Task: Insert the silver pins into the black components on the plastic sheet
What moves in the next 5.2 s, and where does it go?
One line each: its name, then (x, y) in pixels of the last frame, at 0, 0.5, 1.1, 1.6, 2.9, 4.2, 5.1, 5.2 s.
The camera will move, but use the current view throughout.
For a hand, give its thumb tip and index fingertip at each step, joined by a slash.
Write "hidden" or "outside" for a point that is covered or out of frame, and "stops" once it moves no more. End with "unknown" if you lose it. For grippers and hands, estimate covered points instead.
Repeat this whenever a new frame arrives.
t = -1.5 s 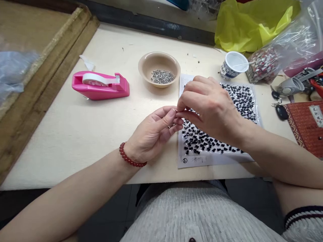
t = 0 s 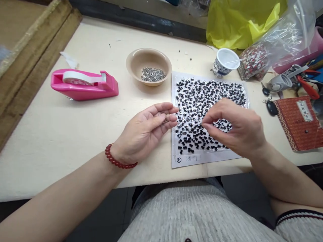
left hand: (168, 116)/(172, 108) (161, 106)/(166, 117) (167, 111)/(169, 111) (163, 105)/(163, 122) (190, 146)/(185, 149) (178, 116)/(174, 130) (180, 124)/(177, 131) (186, 131)/(182, 135)
right hand: (205, 122)/(205, 128) (206, 125)/(206, 129) (205, 126)/(205, 129) (205, 124)/(204, 127) (203, 142)/(202, 139) (200, 129)/(201, 134) stops

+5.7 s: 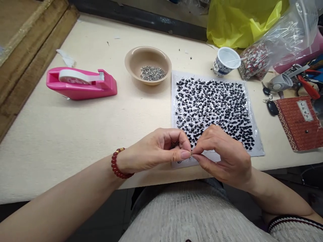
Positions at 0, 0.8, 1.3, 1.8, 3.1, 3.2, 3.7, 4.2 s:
silver pin: (192, 154) (200, 131) (199, 131) hidden hidden hidden hidden hidden
silver pin: hidden hidden hidden (189, 149) (203, 129) (203, 129) hidden hidden
left hand: (194, 154)/(188, 156) (171, 113)/(175, 122) (182, 127)/(184, 125) (194, 149)/(188, 145) (173, 117)/(177, 115) (175, 117)/(176, 120) (185, 129)/(190, 131) (195, 161)/(184, 166)
right hand: (195, 152)/(196, 156) (203, 130)/(204, 134) (203, 130)/(204, 133) (190, 150)/(191, 153) (207, 128)/(208, 133) (207, 128)/(208, 133) (204, 139)/(205, 141) (192, 155)/(186, 153)

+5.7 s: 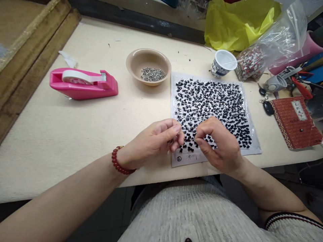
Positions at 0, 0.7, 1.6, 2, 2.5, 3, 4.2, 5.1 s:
bunch of silver pins: hidden hidden (166, 127) (170, 134) (167, 133) (164, 132) hidden hidden
silver pin: (195, 140) (188, 133) (188, 134) hidden hidden hidden hidden hidden
silver pin: hidden hidden hidden (186, 141) (201, 134) (197, 135) hidden hidden
silver pin: hidden hidden hidden hidden hidden hidden (180, 123) (201, 132)
left hand: (185, 126)/(181, 138) (181, 121)/(175, 125) (185, 127)/(181, 127) (189, 138)/(184, 137) (172, 112)/(175, 124) (176, 116)/(176, 127) (182, 124)/(185, 128) (161, 107)/(168, 110)
right hand: (198, 138)/(198, 143) (193, 131)/(194, 136) (191, 132)/(193, 136) (187, 143)/(188, 144) (204, 133)/(205, 138) (200, 132)/(202, 137) (183, 122)/(185, 124) (204, 133)/(204, 134)

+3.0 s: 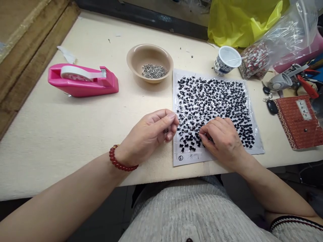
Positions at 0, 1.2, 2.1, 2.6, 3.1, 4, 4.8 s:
bunch of silver pins: (166, 130) hidden hidden hidden hidden hidden (163, 121)
silver pin: hidden (183, 122) (203, 131) (202, 131) (201, 131) hidden hidden
left hand: (178, 115)/(178, 126) (184, 123)/(188, 127) (163, 105)/(170, 109) (169, 113)/(173, 106) (175, 108)/(173, 119) (183, 119)/(168, 132) (168, 113)/(173, 106)
right hand: (202, 131)/(204, 137) (186, 121)/(187, 123) (206, 132)/(206, 133) (205, 130)/(205, 133) (205, 131)/(205, 133) (175, 130)/(182, 132) (189, 137)/(189, 139)

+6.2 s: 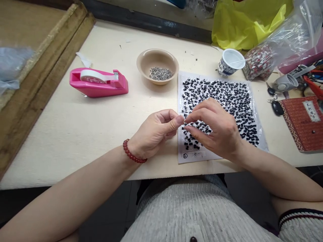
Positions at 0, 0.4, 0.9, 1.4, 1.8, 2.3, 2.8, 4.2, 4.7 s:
bunch of silver pins: hidden hidden hidden hidden hidden hidden (169, 115) (175, 127) (170, 114)
silver pin: (184, 122) (184, 122) (193, 133) (191, 134) (191, 134) hidden hidden hidden hidden
silver pin: hidden hidden hidden hidden hidden (189, 126) (200, 133) hidden hidden
silver pin: hidden hidden hidden hidden hidden hidden hidden (189, 130) (204, 131)
left hand: (189, 116)/(177, 126) (190, 118)/(181, 129) (173, 109)/(178, 102) (182, 112)/(182, 110) (185, 116)/(183, 116) (193, 125)/(188, 125) (177, 117)/(180, 107) (196, 132)/(190, 128) (176, 115)/(180, 107)
right hand: (188, 125)/(189, 124) (188, 122)/(188, 124) (198, 132)/(197, 135) (194, 131)/(195, 134) (194, 131)/(195, 134) (194, 127)/(193, 127) (204, 130)/(204, 134) (193, 130)/(194, 131) (207, 130)/(207, 134)

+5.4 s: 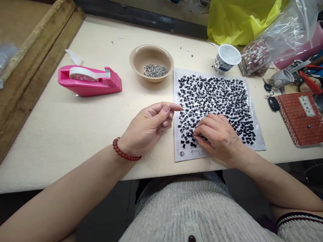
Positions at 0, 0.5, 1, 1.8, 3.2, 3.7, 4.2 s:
bunch of silver pins: hidden hidden hidden hidden hidden (172, 128) (158, 108)
silver pin: hidden (185, 125) (192, 128) (189, 134) hidden hidden hidden
silver pin: hidden hidden hidden hidden (188, 132) (189, 134) (201, 132)
left hand: (176, 106)/(182, 110) (188, 123)/(183, 124) (182, 117)/(185, 115) (177, 106)/(177, 119) (192, 132)/(187, 133) (193, 134)/(187, 136) (166, 118)/(165, 104)
right hand: (196, 132)/(198, 137) (196, 130)/(197, 131) (194, 128)/(194, 132) (192, 131)/(191, 135) (192, 133)/(192, 135) (191, 134)/(193, 136) (207, 131)/(206, 135)

